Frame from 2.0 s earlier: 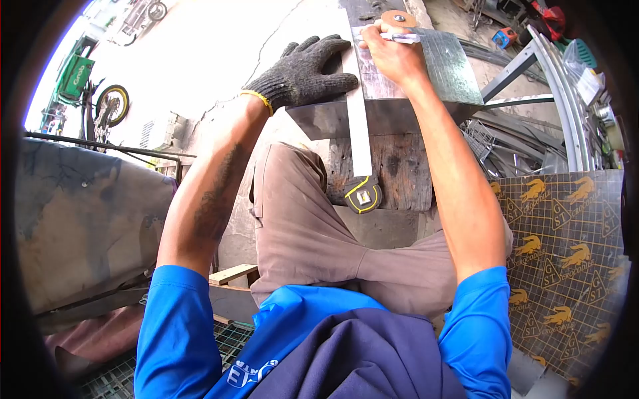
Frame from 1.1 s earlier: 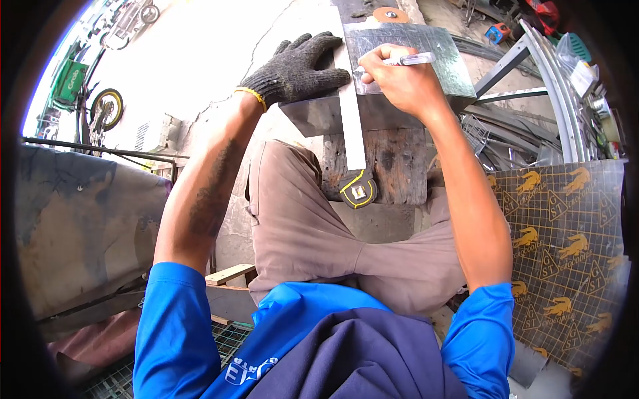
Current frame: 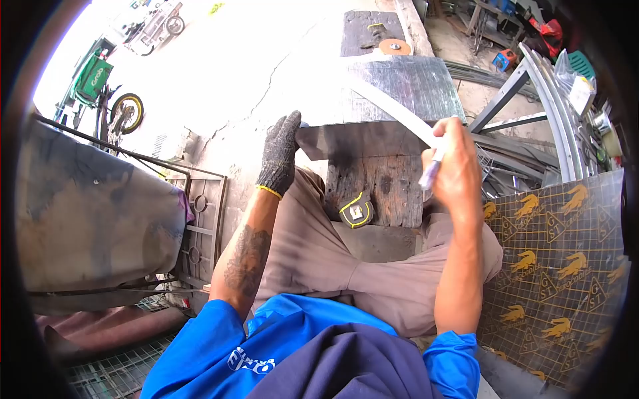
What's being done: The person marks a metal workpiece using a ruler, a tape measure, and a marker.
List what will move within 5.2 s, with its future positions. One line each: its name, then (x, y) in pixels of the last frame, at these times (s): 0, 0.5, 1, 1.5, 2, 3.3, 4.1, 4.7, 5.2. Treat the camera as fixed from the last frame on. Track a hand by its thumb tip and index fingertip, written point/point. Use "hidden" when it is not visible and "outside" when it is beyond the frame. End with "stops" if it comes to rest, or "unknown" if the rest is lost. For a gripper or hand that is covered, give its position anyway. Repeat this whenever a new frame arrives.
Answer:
folded sheet metal workpiece: (374, 98) (373, 96) (363, 98) (370, 96) (383, 110) (377, 93) (379, 109) (379, 100) (379, 100)
flat metal ruler strip: (393, 108) (440, 67) (478, 61) (515, 78) (511, 65) (475, 49) (479, 70) (491, 106) (415, 198)
black and yellow tape measure: (356, 210) (356, 210) (356, 210) (356, 210) (356, 210) (356, 210) (356, 210) (364, 229) (371, 247)
white marker pen: (434, 165) (513, 159) (530, 168) (535, 177) (538, 180) (518, 164) (509, 159) (519, 217) (515, 247)
left hand: (290, 122)/(294, 116) (297, 123)/(300, 115) (303, 131)/(304, 115) (293, 101)/(294, 100) (293, 86)/(312, 62) (387, 60)/(370, 83) (412, 91)/(370, 74) (381, 245)/(383, 227) (370, 252)/(390, 231)
right hand: (429, 148)/(441, 133) (492, 132)/(507, 143) (513, 133)/(518, 146) (525, 141)/(525, 155) (526, 142)/(528, 155) (501, 128)/(504, 140) (493, 125)/(496, 137) (505, 180)/(518, 190) (491, 223)/(510, 236)

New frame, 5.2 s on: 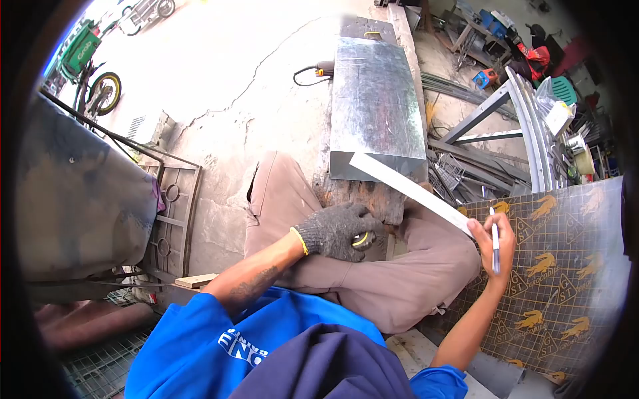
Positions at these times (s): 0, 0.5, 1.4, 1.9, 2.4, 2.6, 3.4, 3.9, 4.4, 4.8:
folded sheet metal workpiece: (376, 105) (376, 105) (376, 105) (376, 105) (376, 105) (376, 105) (377, 98) (382, 98) (397, 127) (396, 124)
flat metal ruler strip: (415, 193) (371, 191) (378, 191) stops
black and yellow tape measure: (362, 239) (362, 234) (358, 226) (352, 185) (351, 198) stops
white marker pen: (494, 241) (434, 192) (456, 148) (462, 150) (460, 148) (458, 150) (457, 151) (453, 151) (438, 122) (451, 124)
left hand: (359, 245)/(378, 225) (361, 249)/(377, 224) (365, 242)/(367, 221) (361, 215)/(380, 202) (349, 383)/(406, 375) (339, 383)/(388, 379) (403, 161)/(412, 137) (403, 162)/(414, 138) (405, 164)/(412, 140) (404, 158)/(405, 132)
right hand: (473, 220)/(489, 232) (412, 200)/(425, 190) (443, 141)/(440, 141) (454, 129)/(453, 127) (450, 128)/(450, 127) (449, 131)/(450, 130) (445, 134)/(445, 131) (440, 135)/(442, 132) (434, 137)/(441, 136) (453, 130)/(460, 133)

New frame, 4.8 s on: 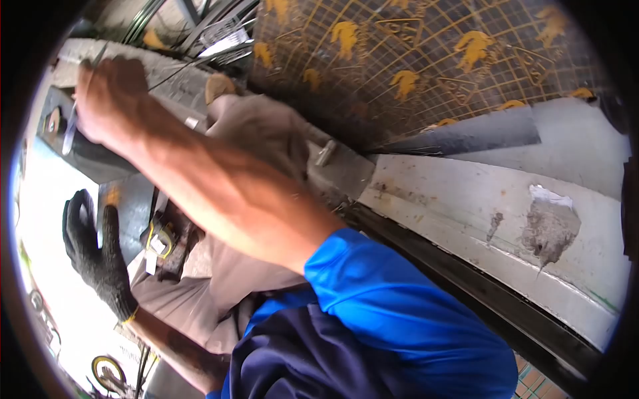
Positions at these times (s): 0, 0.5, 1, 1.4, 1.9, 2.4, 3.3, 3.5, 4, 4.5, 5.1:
folded sheet metal workpiece: (78, 195) (66, 194) (63, 201) (77, 199) stops
black and yellow tape measure: (160, 242) (160, 242) (160, 242) (160, 242) (166, 243) (173, 244) (70, 271) (78, 269) (79, 281) (82, 288) (83, 275)
white marker pen: (77, 112) (97, 79) (87, 98) (86, 98) (87, 94) (89, 93) (39, 209) (40, 210) (69, 112) (67, 128) (68, 131)
left hand: (101, 209)/(78, 196) (98, 223)/(70, 210) (95, 232)/(72, 217) (191, 265)/(173, 239) (167, 233)/(139, 224) (184, 244)/(154, 229) (42, 257)/(48, 222) (56, 253)/(53, 223) (55, 248)/(60, 250) (60, 253)/(61, 247) (58, 241)/(59, 246)
right hand: (84, 106)/(97, 85) (71, 97)/(79, 87) (65, 117)/(72, 105) (62, 117)/(70, 105) (64, 116)/(72, 103) (64, 113)/(72, 101) (44, 240)/(32, 226) (47, 242)/(36, 223) (53, 140)/(61, 121) (54, 154)/(58, 142) (53, 157)/(65, 146)

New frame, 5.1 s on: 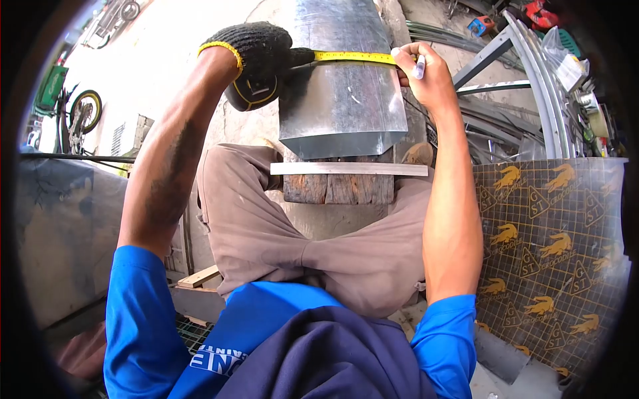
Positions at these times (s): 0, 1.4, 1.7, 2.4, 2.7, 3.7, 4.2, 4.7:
black and yellow tape measure: (254, 90) (294, 84) (294, 85) (293, 88) (291, 88) (292, 89) (294, 86) (293, 55)
white marker pen: (419, 67) (423, 63) (443, 47) (411, 22) (400, 24) (399, 22) (421, 41) (414, 43)
left hand: (295, 53)/(279, 50) (355, 52)/(336, 49) (355, 50)/(335, 48) (358, 48)/(334, 45) (358, 46)/(332, 45) (380, 44)/(350, 41) (360, 32)/(331, 31) (344, 20)/(310, 23)
right hand: (396, 50)/(397, 57) (400, 50)/(401, 56) (416, 19)/(416, 19) (377, 19)/(378, 24) (378, 20)/(386, 29) (373, 25)/(382, 34) (382, 13)/(383, 28) (388, 23)/(398, 13)

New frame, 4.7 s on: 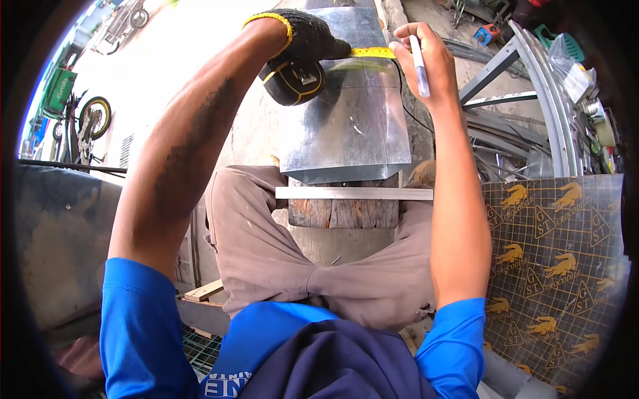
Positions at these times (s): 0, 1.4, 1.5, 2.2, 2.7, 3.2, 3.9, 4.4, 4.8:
black and yellow tape measure: (294, 81) (299, 71) (300, 70) (298, 71) (298, 71) (298, 72) (299, 72) (292, 83) (232, 105)
white marker pen: (418, 65) (422, 45) (418, 42) (404, 8) (402, 7) (400, 8) (400, 8) (454, 42) (423, 65)
left hand: (346, 43)/(312, 45) (354, 44)/(306, 48) (354, 45)/(306, 49) (354, 47)/(307, 52) (354, 46)/(306, 52) (352, 48)/(305, 55) (350, 46)/(306, 53) (346, 56)/(331, 48) (285, 49)/(266, 68)
right hand: (392, 44)/(402, 33) (399, 41)/(398, 32) (395, 34)/(395, 30) (352, 10)/(372, 25) (375, 12)/(393, 28) (370, 16)/(385, 28) (370, 17)/(387, 29) (418, 3)/(407, 18) (355, 36)/(375, 20)

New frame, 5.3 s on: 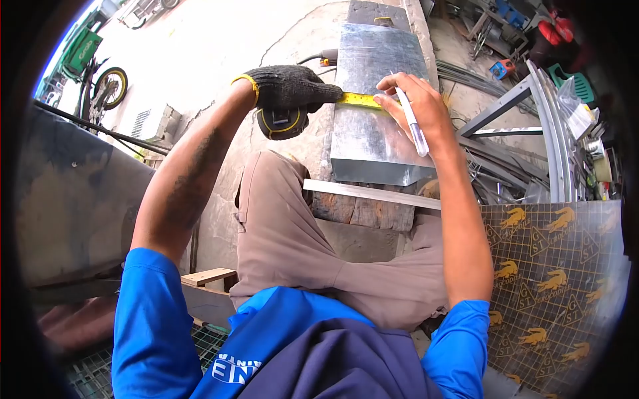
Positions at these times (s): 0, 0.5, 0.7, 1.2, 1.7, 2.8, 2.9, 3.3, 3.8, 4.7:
black and yellow tape measure: (283, 120) (291, 114) (289, 111) (291, 116) hidden hidden hidden hidden hidden (296, 114)
white marker pen: (411, 120) (411, 109) (408, 105) (399, 99) (399, 100) (403, 98) (402, 95) (409, 65) (401, 58) (401, 59)
left hand: (339, 97)/(303, 109) (329, 94)/(310, 102) (308, 87)/(306, 89) (289, 87)/(290, 83) unknown
right hand: (378, 101)/(384, 89) (389, 93)/(390, 85) (387, 93)/(388, 84) (390, 94)/(384, 79) (390, 94)/(385, 80) (386, 91)/(384, 80) (380, 80)/(386, 74) (360, 58)/(376, 75) (363, 66)/(377, 78) (361, 68)/(375, 78)

